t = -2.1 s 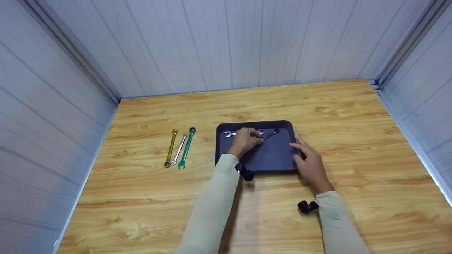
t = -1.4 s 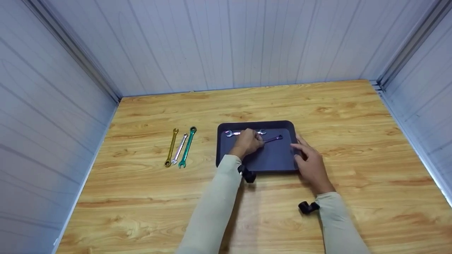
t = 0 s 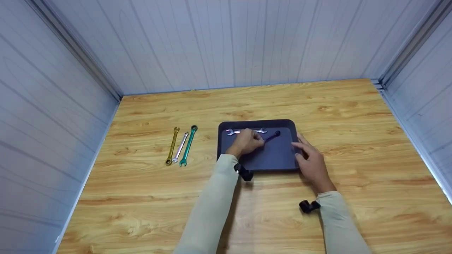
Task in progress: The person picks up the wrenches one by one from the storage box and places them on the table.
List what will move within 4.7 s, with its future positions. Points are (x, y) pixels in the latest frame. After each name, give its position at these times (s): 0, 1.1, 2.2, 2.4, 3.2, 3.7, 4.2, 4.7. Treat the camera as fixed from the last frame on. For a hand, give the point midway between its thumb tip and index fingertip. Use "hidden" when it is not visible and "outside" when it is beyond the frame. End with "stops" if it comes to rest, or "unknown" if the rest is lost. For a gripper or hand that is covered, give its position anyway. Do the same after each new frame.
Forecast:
purple wrench: (265, 141) (265, 139) (264, 139) (264, 139) (263, 138) (263, 136) (262, 135) (260, 133)

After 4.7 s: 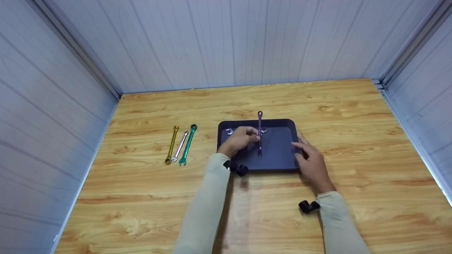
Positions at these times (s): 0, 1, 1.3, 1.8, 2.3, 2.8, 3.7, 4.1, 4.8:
purple wrench: (260, 133) (245, 131) (242, 129) (235, 129) (229, 129) (222, 129) (212, 132) (210, 133) (204, 139)
left hand: (258, 137) (242, 136) (240, 134) (233, 132) (226, 133) (219, 133) (210, 136) (208, 138) (201, 141)

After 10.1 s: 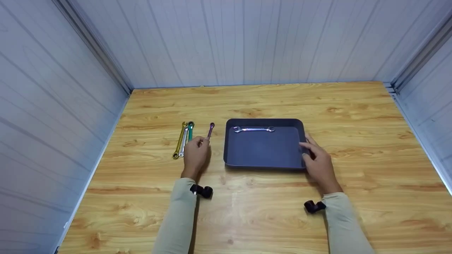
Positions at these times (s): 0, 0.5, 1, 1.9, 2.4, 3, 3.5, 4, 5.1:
left hand: (206, 139) (208, 142) (206, 147) (214, 141) (222, 138) (229, 134) (236, 133) (243, 131) (252, 133)

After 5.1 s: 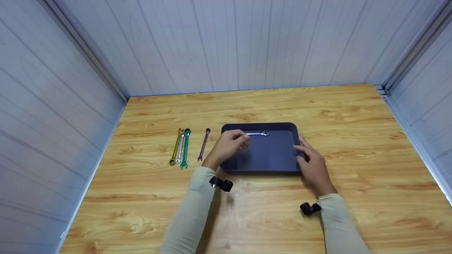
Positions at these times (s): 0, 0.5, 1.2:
left hand: (247, 138) (247, 136) (244, 129)

